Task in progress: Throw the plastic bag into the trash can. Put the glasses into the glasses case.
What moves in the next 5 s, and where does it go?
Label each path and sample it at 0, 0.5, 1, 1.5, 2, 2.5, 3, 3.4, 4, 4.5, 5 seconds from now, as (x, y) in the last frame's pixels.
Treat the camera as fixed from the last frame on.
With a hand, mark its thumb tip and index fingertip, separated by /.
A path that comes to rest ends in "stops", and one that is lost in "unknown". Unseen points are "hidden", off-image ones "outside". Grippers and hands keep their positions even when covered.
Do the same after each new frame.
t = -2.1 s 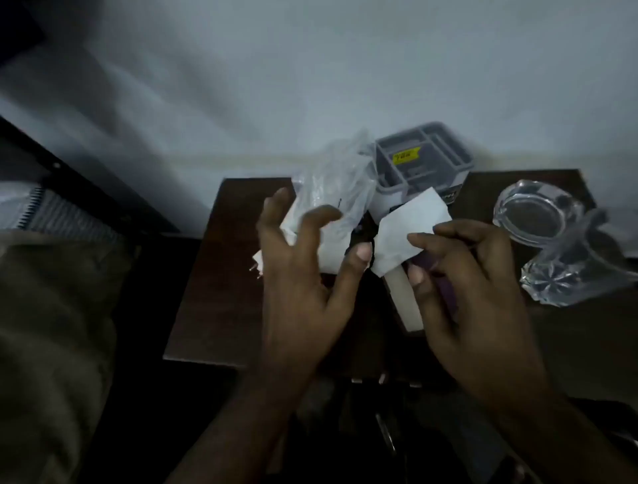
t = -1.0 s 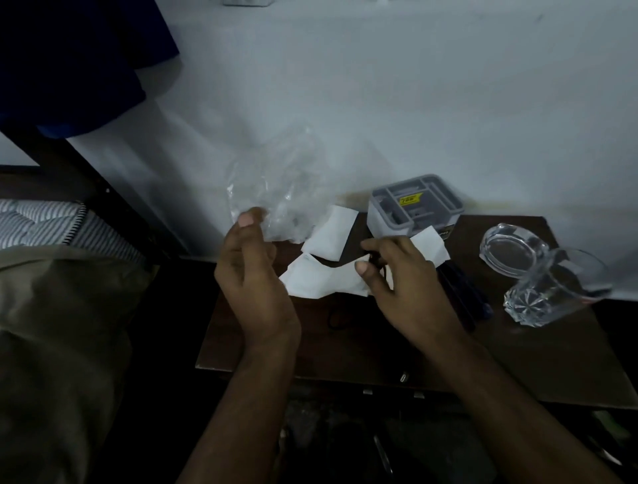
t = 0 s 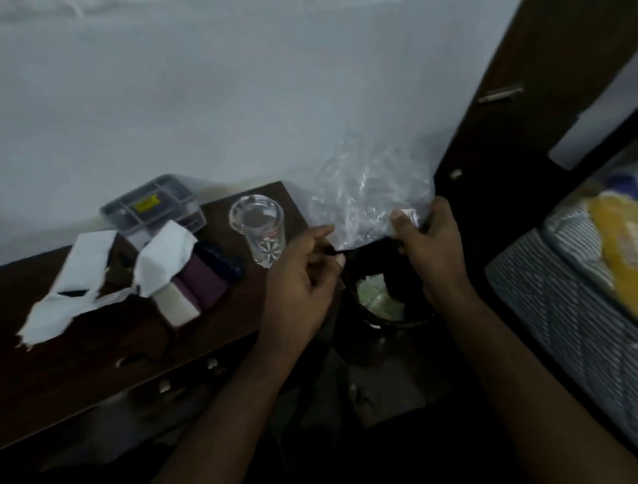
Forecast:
clear plastic bag: (367, 192) (387, 249) (386, 273) (386, 299) stops
white folded tissue: (62, 312) (62, 312) (62, 312) (62, 312) (62, 312) (62, 312) (53, 309) outside outside outside outside
white folded tissue: (163, 257) (163, 257) (163, 257) (163, 257) (163, 257) (163, 257) (163, 257) (163, 257) (163, 257) (155, 251) (142, 243)
left hand: (338, 256)/(335, 227) (392, 287)/(387, 261) (332, 266)/(331, 242) (168, 302)/(169, 285) (49, 319)/(41, 305) (10, 320)/(1, 308) outside/(51, 302) outside (34, 309)/(28, 320) (121, 280)/(115, 263) (122, 269)/(111, 250)
right hand: (393, 210)/(409, 209) (406, 250)/(435, 236) (345, 244)/(364, 213) (206, 305)/(221, 248) (97, 289)/(105, 261) (98, 279)/(95, 264) (66, 294)/(76, 280) (67, 293)/(78, 268) (104, 279)/(107, 260) (153, 281)/(163, 261) (141, 256)/(142, 249)

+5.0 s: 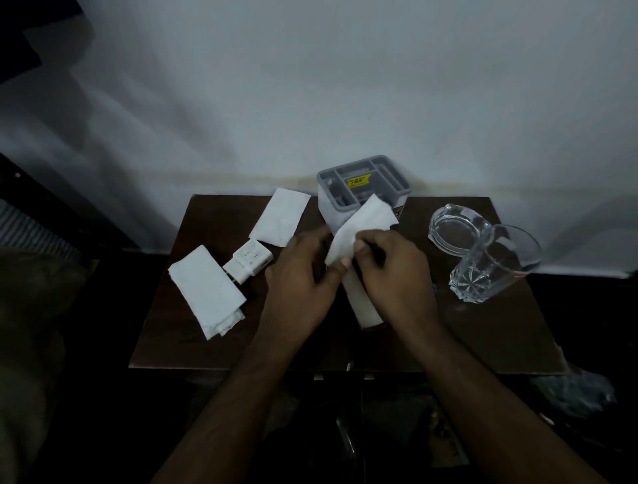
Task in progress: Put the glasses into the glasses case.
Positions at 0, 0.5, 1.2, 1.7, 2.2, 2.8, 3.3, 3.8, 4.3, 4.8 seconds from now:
white folded tissue: (361, 228) (267, 264) (257, 257) stops
dark blue glasses: (418, 274) (418, 274) (397, 249) (399, 257) (350, 259) (345, 269) (353, 280) (357, 281) hidden hidden
purple glasses case: (366, 299) (366, 299) (366, 299) (392, 285) (369, 277) (361, 278) (360, 280) (366, 280) (361, 279) (367, 261)
left hand: (349, 253)/(339, 227) (238, 241)/(228, 237) (344, 277)/(333, 261) (366, 297)/(359, 276) (351, 293)/(341, 268) (355, 287)/(341, 265) (354, 289)/(336, 266) (354, 285)/(334, 264) (343, 294)/(333, 256) (345, 251)/(340, 222)
right hand: (359, 242)/(357, 234) (275, 264)/(266, 260) (399, 263)/(406, 250) (402, 272)/(406, 260) (355, 274)/(360, 260) (370, 272)/(354, 254) (364, 269)/(356, 256) (381, 258)/(390, 259) (342, 296)/(355, 251) (366, 276)/(367, 226)

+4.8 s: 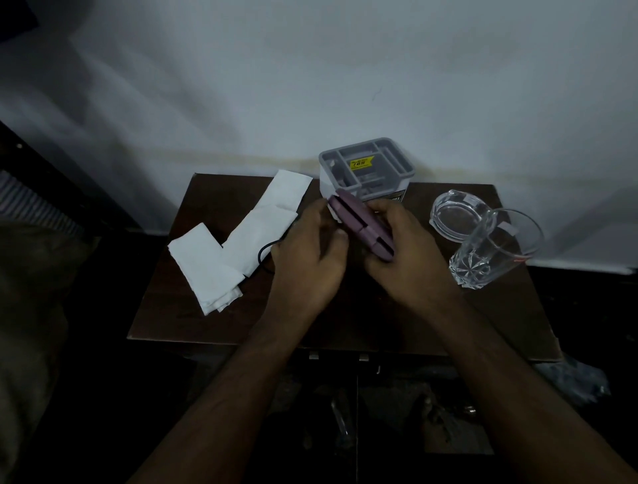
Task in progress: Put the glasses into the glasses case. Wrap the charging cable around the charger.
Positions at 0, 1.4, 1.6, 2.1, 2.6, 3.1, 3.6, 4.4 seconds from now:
purple glasses case: (361, 226) (368, 259) (359, 272) stops
black charging cable: (269, 251) (269, 251) (269, 251) (269, 251) (264, 294) (230, 306) (212, 309) (157, 206)
left hand: (343, 229)/(340, 201) (364, 288)/(333, 255) (347, 298)/(325, 271) (333, 276)/(317, 270) (285, 297)/(266, 273) (264, 253)/(286, 259) (292, 274)/(281, 224) (192, 203)/(196, 192)
right hand: (364, 256)/(367, 206) (369, 263)/(379, 235) (362, 268)/(373, 248) (351, 249)/(366, 231) (281, 380)/(294, 331) (301, 242)/(305, 254) (273, 235)/(265, 222) (258, 214)/(251, 208)

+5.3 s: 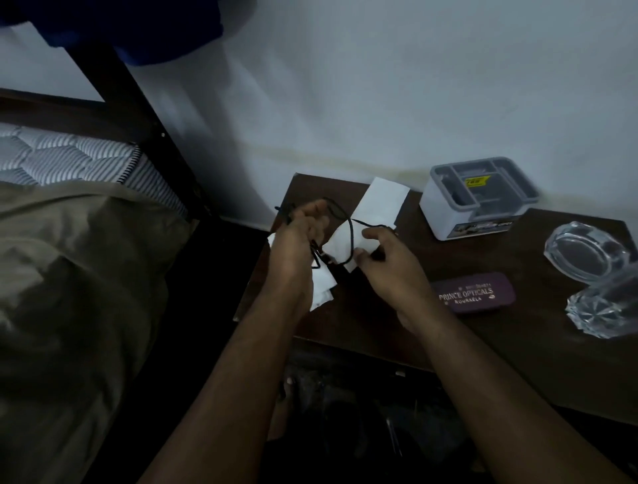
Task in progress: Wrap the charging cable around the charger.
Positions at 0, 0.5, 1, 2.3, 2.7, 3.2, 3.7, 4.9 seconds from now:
white folded tissue: (349, 242) (395, 264) (400, 274) stops
black charging cable: (327, 230) (330, 229) (328, 230) (325, 229) (325, 213) (284, 333) hidden outside
white USB charger: hidden (349, 243) (346, 243) (356, 246) (376, 225) (428, 436) hidden outside
left hand: (310, 226)/(327, 206) (303, 222)/(321, 210) (304, 228)/(321, 213) (305, 236)/(325, 223) (303, 215)/(332, 191) (279, 332)/(305, 299) unknown
right hand: (357, 246)/(360, 228) (404, 249)/(409, 256) (351, 265)/(356, 217) (349, 262)/(362, 227) (356, 231)/(368, 208) (416, 408)/(417, 376) outside outside

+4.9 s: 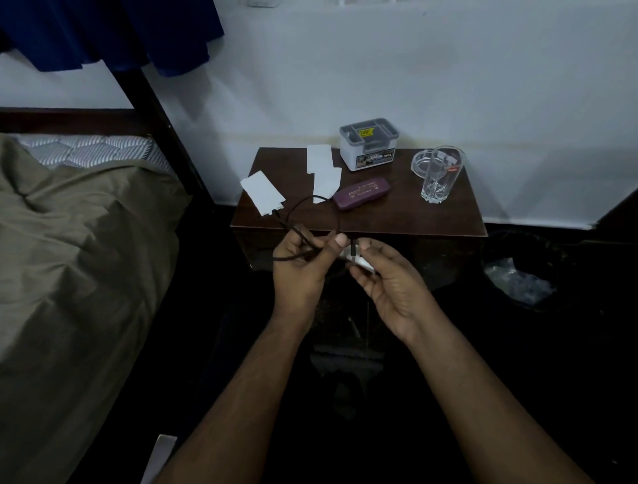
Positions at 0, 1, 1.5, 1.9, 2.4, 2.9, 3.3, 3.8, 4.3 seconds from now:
black charging cable: (304, 237) (306, 242) (313, 247) (348, 281) (350, 304) (371, 272) (364, 285) (360, 307) (364, 304)
white USB charger: (359, 258) (374, 244) (372, 245) (368, 240) (348, 231) (339, 228) (335, 228) (336, 232) (342, 239)
left hand: (342, 242)/(328, 246) (345, 254)/(333, 248) (324, 238)/(328, 244) (345, 241)/(328, 235) (347, 237)/(351, 235) (350, 240)/(333, 224) (334, 235)/(329, 225) (334, 236)/(329, 228) (346, 247)/(333, 240)
right hand: (361, 243)/(356, 241) (363, 254)/(374, 236) (362, 255)/(370, 238) (358, 253)/(369, 232) (355, 247)/(371, 222) (381, 226)/(369, 232) (367, 236)/(360, 224) (361, 237)/(359, 236) (368, 241)/(365, 233)

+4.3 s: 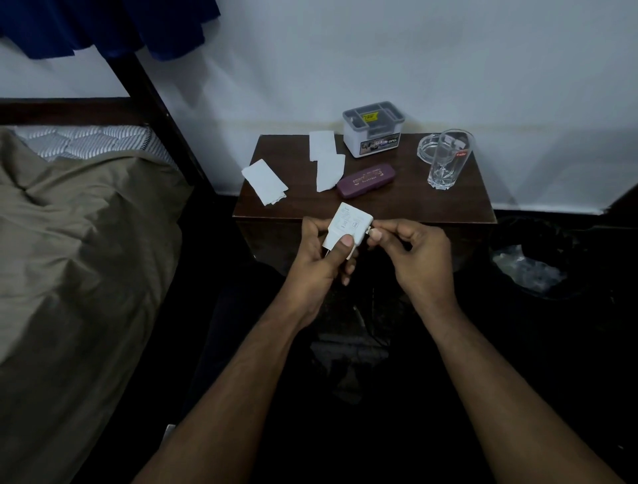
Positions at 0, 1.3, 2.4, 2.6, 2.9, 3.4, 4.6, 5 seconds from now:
black charging cable: (371, 294) (386, 225) (357, 255) (369, 271) (344, 233) (342, 234) (340, 233) (369, 260)
white USB charger: (348, 228) (333, 241) (354, 255) (375, 273) (345, 225) (336, 235) (334, 231) (369, 265)
left hand: (352, 236)/(338, 229) (329, 234)/(351, 226) (347, 256)/(348, 248) (361, 278)/(364, 264) (343, 240)/(338, 227) (334, 244)/(329, 228) (332, 236)/(325, 220) (356, 271)/(363, 249)
right hand: (375, 229)/(371, 221) (394, 205)/(384, 214) (366, 239)/(370, 235) (373, 228)/(371, 228) (353, 242)/(344, 251) (363, 234)/(357, 233) (345, 252)/(342, 248) (386, 222)/(386, 222)

